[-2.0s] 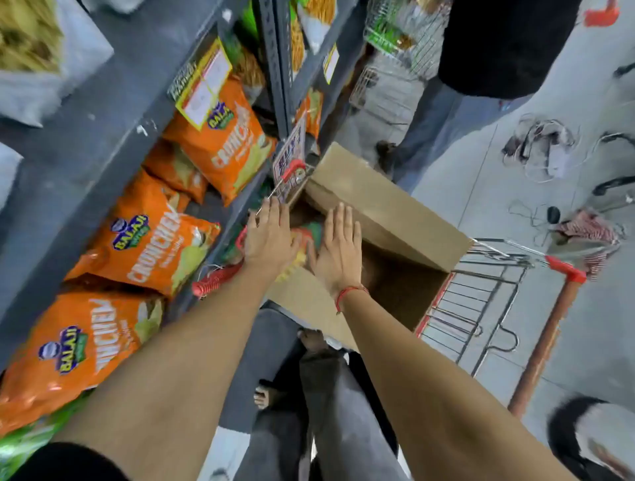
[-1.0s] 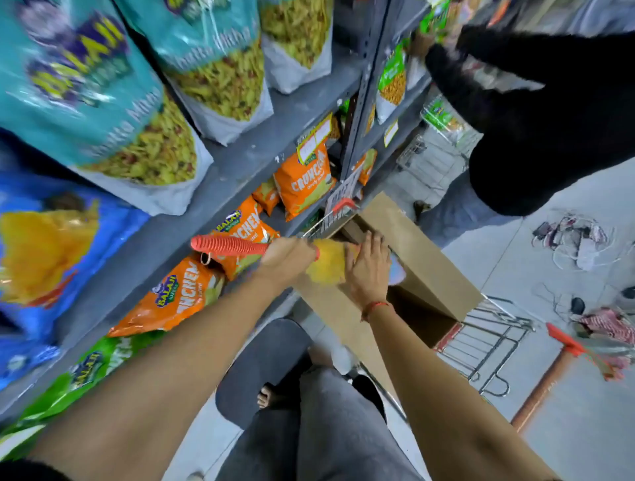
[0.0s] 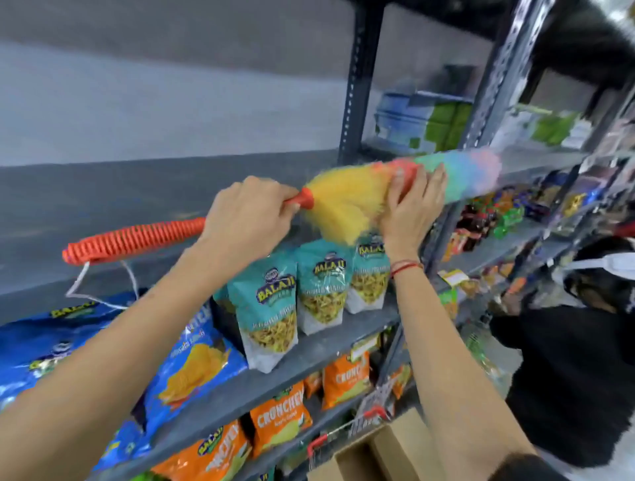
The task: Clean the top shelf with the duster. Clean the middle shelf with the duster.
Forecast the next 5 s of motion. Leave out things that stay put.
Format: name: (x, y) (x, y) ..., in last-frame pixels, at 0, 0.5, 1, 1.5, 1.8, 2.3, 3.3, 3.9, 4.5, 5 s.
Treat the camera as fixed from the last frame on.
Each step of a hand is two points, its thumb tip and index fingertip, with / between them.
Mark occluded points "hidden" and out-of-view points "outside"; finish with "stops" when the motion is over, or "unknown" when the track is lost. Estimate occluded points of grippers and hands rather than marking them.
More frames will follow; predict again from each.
rainbow feather duster with red handle: (332, 200) (255, 192) (320, 181) (283, 190) (267, 186) (310, 187) (187, 215) (159, 229) (98, 264) outside
left hand: (301, 198)/(309, 196) (225, 190)/(212, 208) (284, 181)/(276, 180) (245, 205)/(248, 199) (222, 200)/(213, 202) (270, 190)/(256, 193) (131, 230)/(118, 224) (104, 257)/(114, 253) (43, 271)/(24, 319) outside
right hand: (402, 174)/(419, 172) (358, 164)/(375, 158) (369, 179)/(376, 176) (327, 185)/(329, 198) (335, 190)/(334, 211) (344, 183)/(343, 181) (262, 189)/(274, 221) (263, 200)/(270, 230) (192, 187)/(202, 216) (7, 226)/(44, 246)

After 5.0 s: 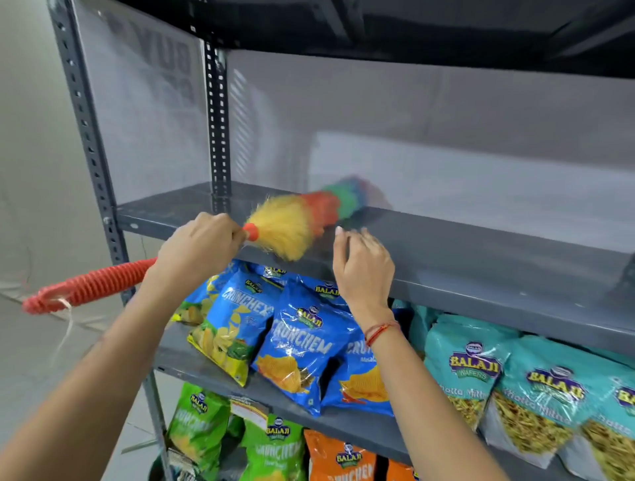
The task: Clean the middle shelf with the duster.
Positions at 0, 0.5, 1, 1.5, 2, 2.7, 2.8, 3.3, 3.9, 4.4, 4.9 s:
rainbow feather duster with red handle: (275, 227) (248, 230) (256, 242) (232, 238) (157, 214) (133, 213) (117, 215) (133, 217) (125, 209) (114, 205) (132, 215)
left hand: (250, 226)/(241, 235) (223, 231)/(216, 236) (232, 239)/(230, 251) (195, 235)/(186, 253) (128, 217)/(123, 218) (111, 220)/(87, 238) (94, 217)/(66, 230) (110, 227)/(93, 238) (93, 224)/(84, 229) (87, 207)/(60, 219) (109, 218)/(83, 236)
right hand: (344, 231)/(348, 247) (303, 244)/(316, 255) (307, 247)/(315, 257) (289, 229)/(300, 230) (216, 219)/(231, 227) (200, 242)/(221, 237) (199, 241)/(221, 237) (198, 239)/(223, 231) (201, 246)/(224, 236) (199, 250)/(224, 238) (204, 237)/(224, 223)

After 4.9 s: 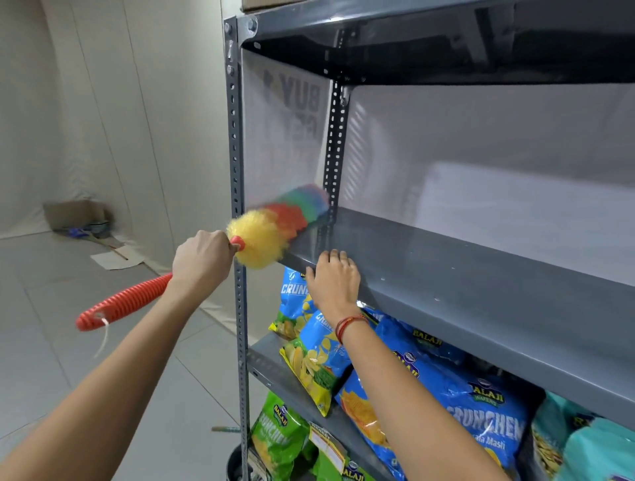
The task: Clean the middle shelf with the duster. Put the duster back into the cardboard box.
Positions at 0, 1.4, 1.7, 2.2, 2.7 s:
rainbow feather duster with red handle: (255, 239) outside outside outside outside
left hand: (238, 241)/(218, 253) outside outside outside outside
right hand: (309, 265)/(328, 252) outside outside outside outside

